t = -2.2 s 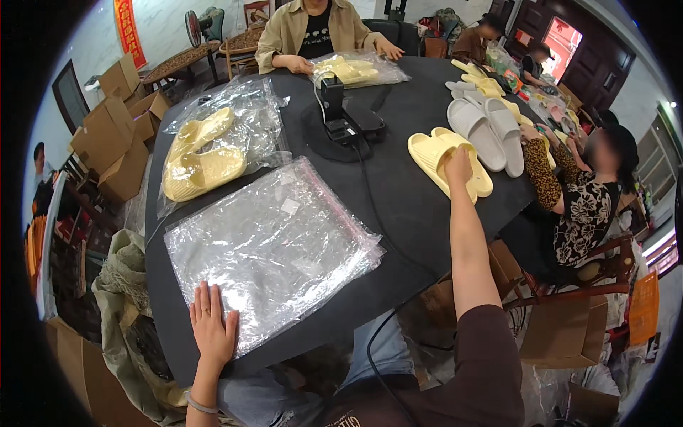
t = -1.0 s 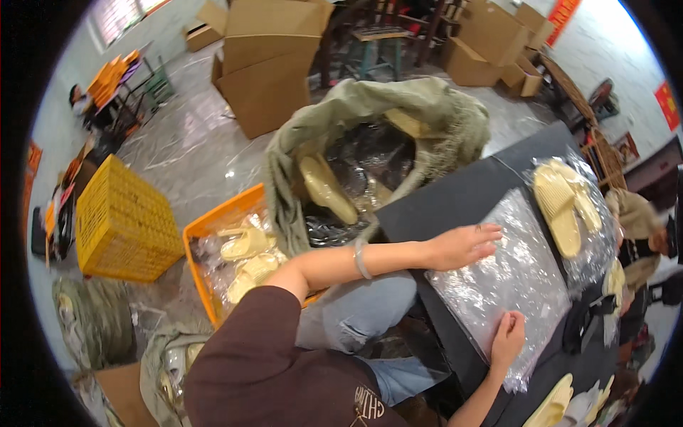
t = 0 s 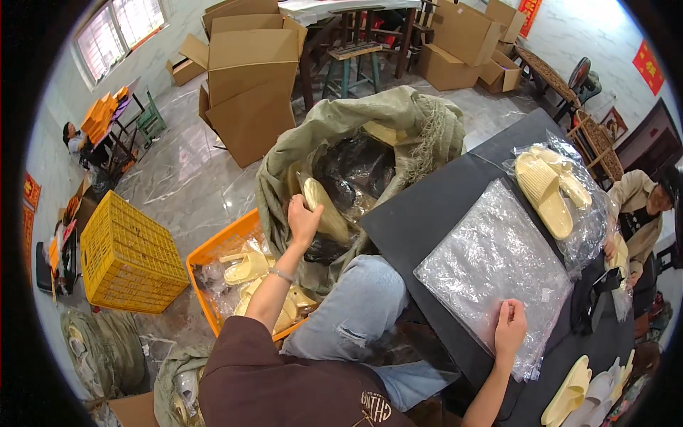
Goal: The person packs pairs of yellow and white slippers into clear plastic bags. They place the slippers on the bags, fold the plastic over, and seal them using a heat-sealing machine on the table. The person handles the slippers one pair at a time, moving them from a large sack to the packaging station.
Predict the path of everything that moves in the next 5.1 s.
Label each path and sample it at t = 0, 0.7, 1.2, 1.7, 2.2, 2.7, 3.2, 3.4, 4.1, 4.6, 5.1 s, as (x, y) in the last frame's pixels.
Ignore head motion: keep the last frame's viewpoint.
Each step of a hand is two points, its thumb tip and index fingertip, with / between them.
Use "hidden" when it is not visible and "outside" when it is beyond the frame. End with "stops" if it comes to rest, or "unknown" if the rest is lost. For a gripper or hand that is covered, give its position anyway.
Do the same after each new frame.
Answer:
pair of yellow slippers: (324, 210) (384, 134) (595, 182) (543, 276) (521, 272) (526, 282) (513, 278) (513, 278) (513, 278) (513, 278) (503, 264)
clear plastic bag: (324, 210) (414, 131) (657, 261) (554, 277) (524, 278) (532, 279) (522, 280) (519, 279) (518, 277) (515, 276) (524, 277)
left hand: (319, 202)/(305, 204) (269, 96)/(251, 82) unknown
right hand: (508, 304)/(507, 304) (480, 318)/(537, 288) (499, 282)/(544, 258) (558, 310)/(552, 300) (563, 300)/(557, 301) (569, 302)/(571, 303) (561, 305)/(545, 306) (556, 301)/(543, 310) (549, 310)/(547, 302) (511, 294)/(521, 264) (498, 271)/(502, 254)

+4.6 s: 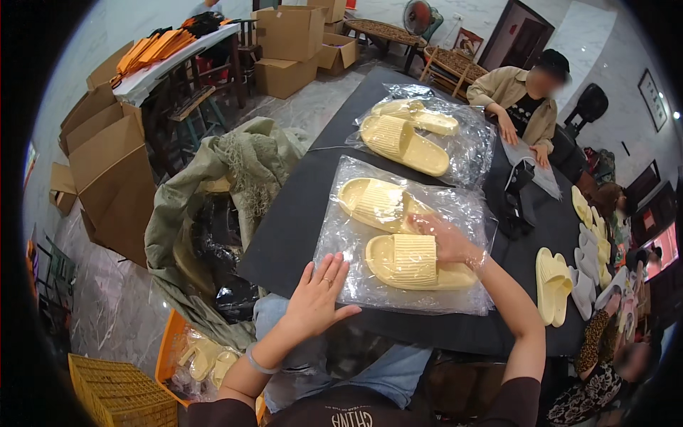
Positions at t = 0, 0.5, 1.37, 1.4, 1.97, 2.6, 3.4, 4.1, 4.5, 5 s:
pair of yellow slippers: (403, 235) (395, 230) (537, 246) (544, 249) (406, 241) (357, 253) (441, 252) (404, 215) (512, 273) (527, 304)
right hand: (419, 251)/(411, 221) (393, 239)/(388, 222) (535, 252)/(537, 241) (543, 251)/(546, 240) (397, 232)/(409, 217) (348, 241)/(356, 226) (449, 233)/(451, 224) (406, 197)/(409, 195) (522, 262)/(520, 259) (539, 296)/(538, 295)

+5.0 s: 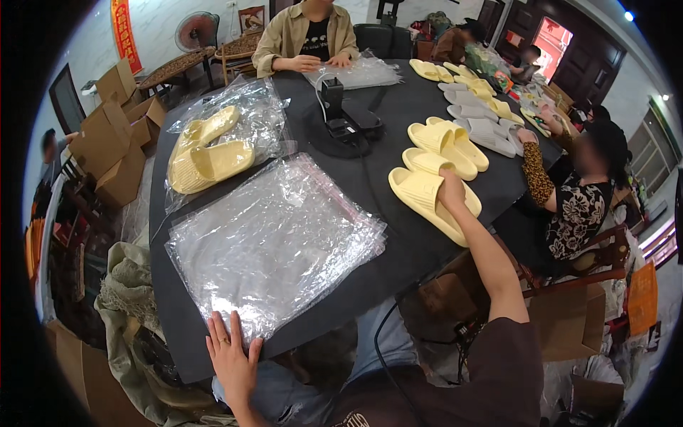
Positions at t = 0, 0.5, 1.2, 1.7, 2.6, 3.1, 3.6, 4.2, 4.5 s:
pair of yellow slippers: (433, 192) (419, 157) (419, 156) (419, 155) (419, 156) (420, 156) (420, 156) (414, 162) (414, 162)
right hand: (439, 177)/(437, 176) (420, 147)/(424, 140) (417, 146)/(423, 141) (416, 146)/(422, 141) (417, 146)/(423, 142) (418, 147)/(423, 142) (417, 147)/(424, 142) (400, 124)/(407, 105) (255, 172)/(255, 163)

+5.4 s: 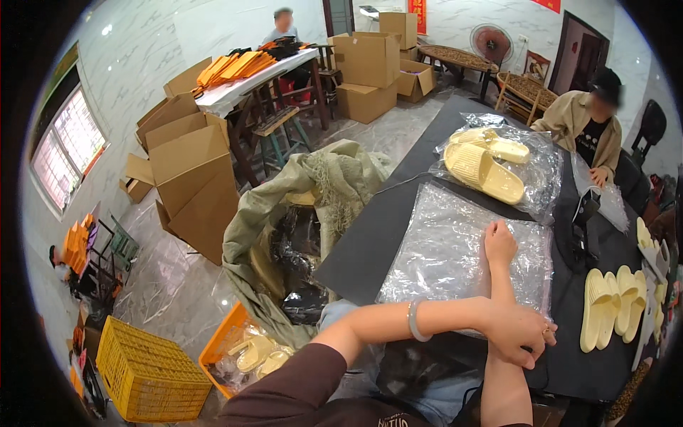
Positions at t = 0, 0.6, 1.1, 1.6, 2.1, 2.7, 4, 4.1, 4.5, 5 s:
left hand: (522, 368)/(530, 357) (508, 380)/(518, 377) (488, 388)/(515, 384) (490, 395)/(515, 383) (500, 407)/(526, 392) (487, 413)/(517, 401) (494, 406)/(518, 395) (492, 404)/(515, 392) (524, 406)/(548, 391) (551, 406)/outside

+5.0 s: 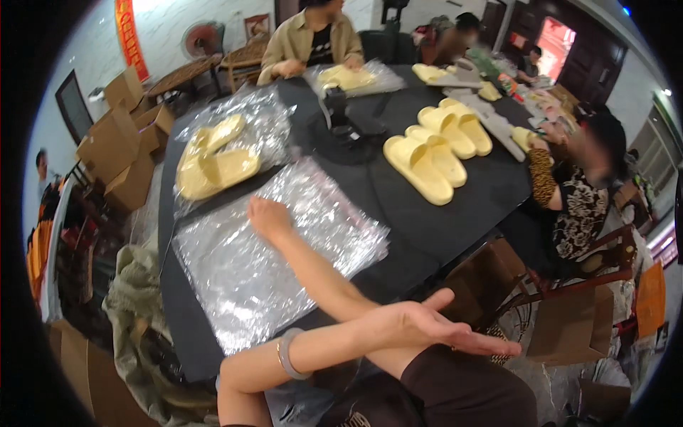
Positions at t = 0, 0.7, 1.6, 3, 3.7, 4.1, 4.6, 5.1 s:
pair of black slippers: (225, 401) (225, 401) (235, 389) (77, 347) (221, 254) (250, 265) (251, 262) (241, 269)
clear plastic bag: hidden (205, 414) (234, 390) (68, 346) (231, 240) (255, 263) (257, 256) (251, 258)
left hand: (441, 289)/(499, 336) (186, 336)/(151, 339) (248, 401)/(229, 394) unknown
right hand: (248, 209)/(254, 210) (254, 202)/(260, 200) (256, 197)/(264, 194) (203, 230)/(195, 211) (324, 225)/(324, 197) (334, 193)/(329, 207) (294, 158)/(286, 186) (294, 137)/(278, 154)

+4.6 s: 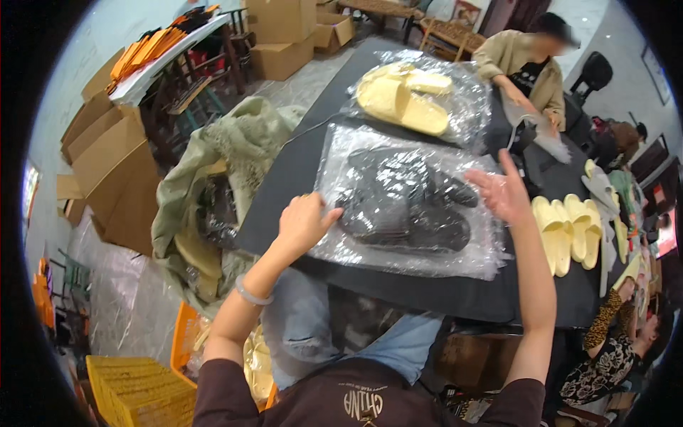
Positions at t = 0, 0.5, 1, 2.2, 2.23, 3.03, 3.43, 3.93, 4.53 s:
pair of black slippers: (403, 200) (398, 198) (382, 207) (431, 193) (441, 195) (440, 139) (342, 203) (398, 203) (472, 193)
clear plastic bag: (408, 200) (406, 196) (395, 198) (402, 196) (403, 197) (380, 210) (399, 202) stops
left hand: (338, 213)/(320, 206) (327, 212)/(315, 218) (328, 245)/(326, 206) (337, 249)/(331, 214) (337, 248)/(330, 213) (323, 237)/(320, 210) (315, 247)/(322, 222) (332, 246)/(323, 209) (341, 260)/(322, 205)
right hand: (496, 156)/(471, 170) (512, 143)/(490, 143) (442, 199)/(435, 179) (460, 197)/(460, 178) (469, 197)/(470, 180) (478, 129)/(496, 125) (319, 183)/(336, 173) (399, 188)/(413, 182) (474, 177)/(486, 177)

